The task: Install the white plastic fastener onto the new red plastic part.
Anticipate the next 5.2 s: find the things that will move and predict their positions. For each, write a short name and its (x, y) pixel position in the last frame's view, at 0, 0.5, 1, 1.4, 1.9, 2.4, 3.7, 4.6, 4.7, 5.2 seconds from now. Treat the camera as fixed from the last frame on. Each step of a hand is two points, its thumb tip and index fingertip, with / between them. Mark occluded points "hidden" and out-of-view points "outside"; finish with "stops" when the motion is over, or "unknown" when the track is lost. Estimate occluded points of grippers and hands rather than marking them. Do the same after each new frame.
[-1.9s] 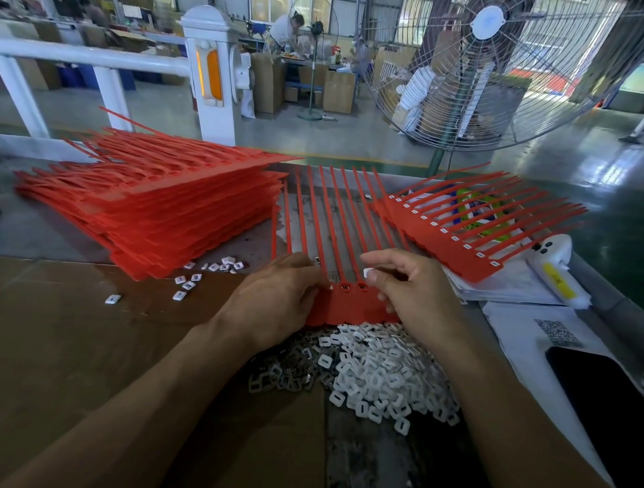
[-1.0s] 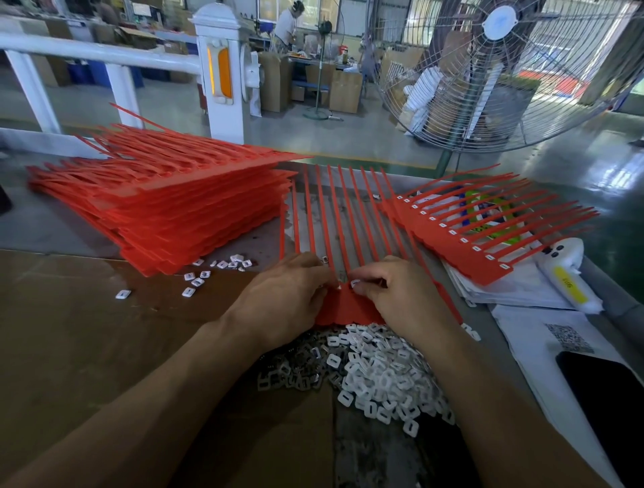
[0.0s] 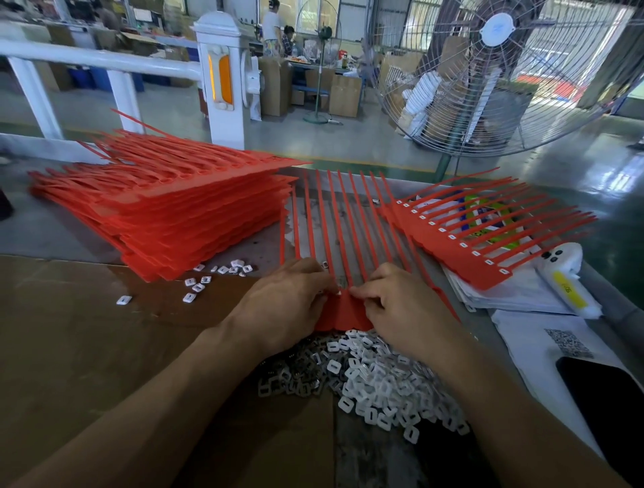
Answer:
white plastic fastener: hidden hidden hidden (377, 341) (383, 300) (378, 288) hidden (362, 318) (364, 302) (362, 283)
small metal clip: hidden hidden hidden hidden hidden hidden hidden (311, 262) (324, 264) (354, 277)
left hand: (326, 290)/(342, 283) (326, 290)/(341, 284) (327, 291)/(341, 285) (327, 291)/(341, 285) (328, 292)/(343, 284) (329, 292)/(343, 285) (251, 259)/(261, 254) (300, 258)/(313, 255) (315, 265)/(326, 262) (353, 280)/(355, 290)
right hand: (364, 293)/(344, 284) (368, 297)/(346, 286) (379, 344)/(368, 331) (380, 346)/(377, 339) (383, 299)/(377, 293) (377, 294)/(371, 281) (366, 316)/(359, 313) (363, 314)/(366, 318) (364, 301)/(363, 300) (365, 284)/(358, 274)

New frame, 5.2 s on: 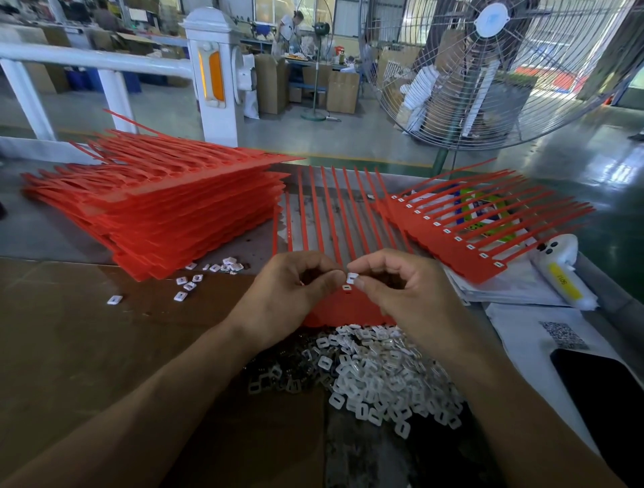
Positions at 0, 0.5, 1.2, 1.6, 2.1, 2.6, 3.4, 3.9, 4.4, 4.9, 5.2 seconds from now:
white plastic fastener: (352, 278) (351, 276) (377, 283) (363, 286) stops
white plastic fastener: hidden hidden hidden hidden hidden hidden (390, 333) (393, 298) (390, 279) stops
left hand: (344, 275)/(346, 285) (346, 268)/(345, 285) (330, 292)/(332, 278) stops
right hand: (356, 279)/(348, 269) (350, 283)/(344, 267) (376, 281)/(374, 276) (362, 285)/(358, 276) (372, 286)/(355, 278) (379, 285)/(357, 282) (389, 333)/(385, 328) (391, 292)/(387, 293) (394, 275)/(387, 278) (388, 273)/(386, 277) (389, 270)/(385, 276)

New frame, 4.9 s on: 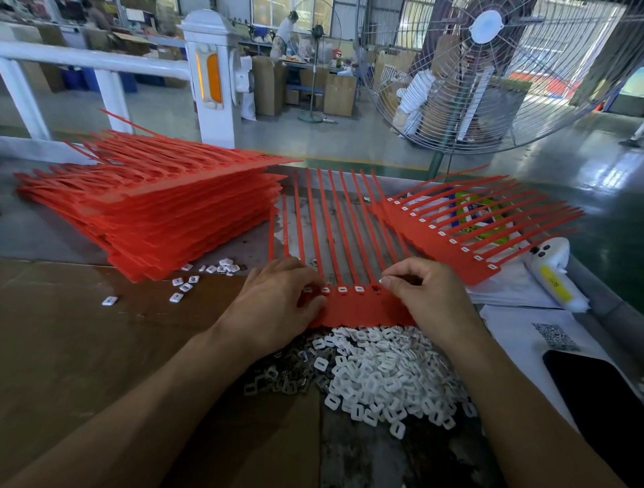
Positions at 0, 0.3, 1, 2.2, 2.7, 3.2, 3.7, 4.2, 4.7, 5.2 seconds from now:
white plastic fastener: hidden hidden hidden hidden hidden hidden hidden hidden (345, 332) (360, 310)
right hand: (384, 275)/(382, 278) (385, 271)/(381, 278) (377, 275)/(375, 282) (385, 287)/(376, 293) (375, 287)/(370, 284) (383, 285)/(373, 291) (376, 294)/(369, 288) (347, 335)/(348, 331) (348, 334)/(351, 334) (353, 300)/(351, 301)

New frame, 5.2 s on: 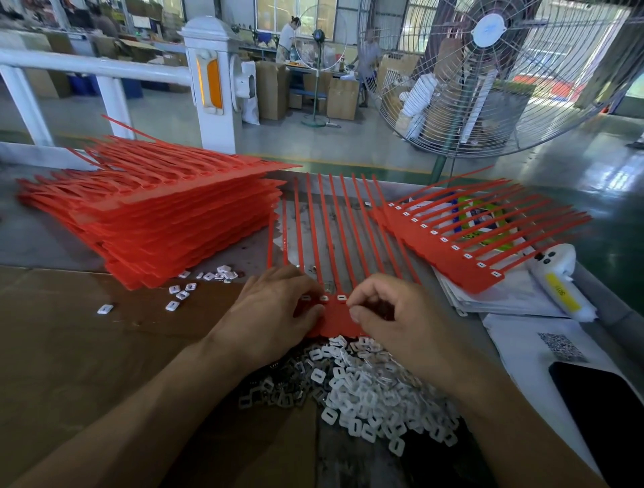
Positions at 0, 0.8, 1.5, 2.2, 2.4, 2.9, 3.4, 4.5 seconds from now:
white plastic fastener: (359, 320) (382, 286) (396, 286) (393, 293) (392, 293) (393, 295) hidden hidden
right hand: (351, 309)/(350, 311) (381, 284)/(369, 268) (397, 283)/(392, 277) (394, 291)/(388, 280) (392, 292)/(386, 281) (404, 288)/(393, 283) (404, 296)/(392, 297) (403, 295)/(386, 289)

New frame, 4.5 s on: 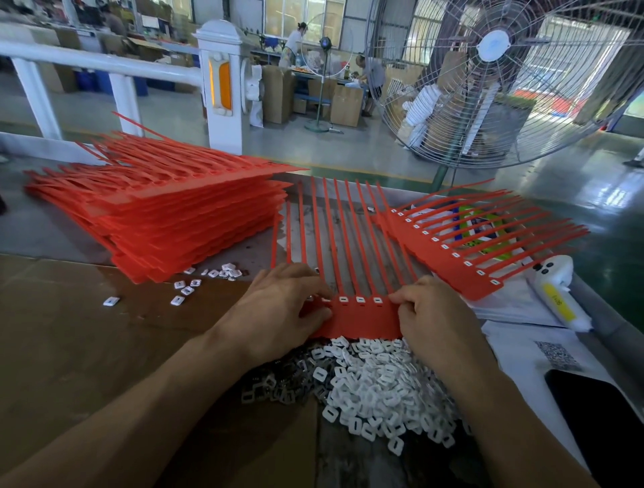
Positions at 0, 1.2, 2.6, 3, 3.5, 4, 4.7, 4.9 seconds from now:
white plastic fastener: hidden (366, 344) (381, 285) (410, 279) (411, 286) (400, 284) stops
left hand: (332, 309)/(338, 290) (344, 337)/(359, 329) (341, 333)/(357, 319) (338, 330)/(352, 311) (334, 324)/(347, 303) stops
right hand: (405, 299)/(388, 293) (368, 349)/(369, 344) (380, 292)/(373, 276) (410, 281)/(403, 269) (415, 286)/(404, 274) (403, 282)/(393, 273) (416, 285)/(404, 275) (417, 289)/(401, 279)

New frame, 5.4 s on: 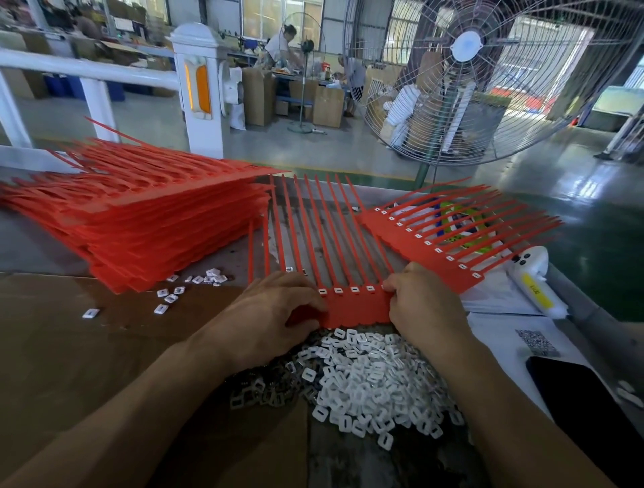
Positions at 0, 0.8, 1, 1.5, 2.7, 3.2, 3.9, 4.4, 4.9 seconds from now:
white plastic fastener: hidden hidden hidden hidden (356, 340) (391, 279) (397, 280) stops
right hand: (398, 290)/(383, 284) (394, 288)/(391, 287) (394, 287)/(391, 288) (399, 290)/(391, 289) (352, 338)/(359, 335) (393, 274)/(389, 270) (401, 275)/(398, 269) (400, 277)/(397, 272) (399, 278)/(398, 274)

